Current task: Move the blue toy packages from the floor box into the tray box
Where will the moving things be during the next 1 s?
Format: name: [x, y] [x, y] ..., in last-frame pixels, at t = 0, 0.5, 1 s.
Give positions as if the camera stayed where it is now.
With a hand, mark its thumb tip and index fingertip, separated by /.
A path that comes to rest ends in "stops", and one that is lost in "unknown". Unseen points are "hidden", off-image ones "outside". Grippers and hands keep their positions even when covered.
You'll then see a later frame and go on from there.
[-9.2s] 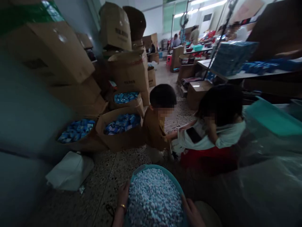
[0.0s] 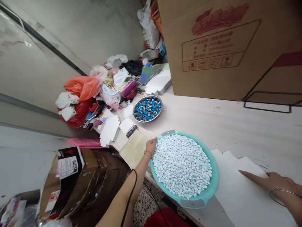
teal basket of white and blue beads: [184, 167] [185, 168] [166, 193]
white die-cut cardboard sheets: [248, 192] [196, 179] [124, 161]
left hand: [157, 137]/[153, 144] [157, 137]/[155, 142] [117, 172]/[122, 163]

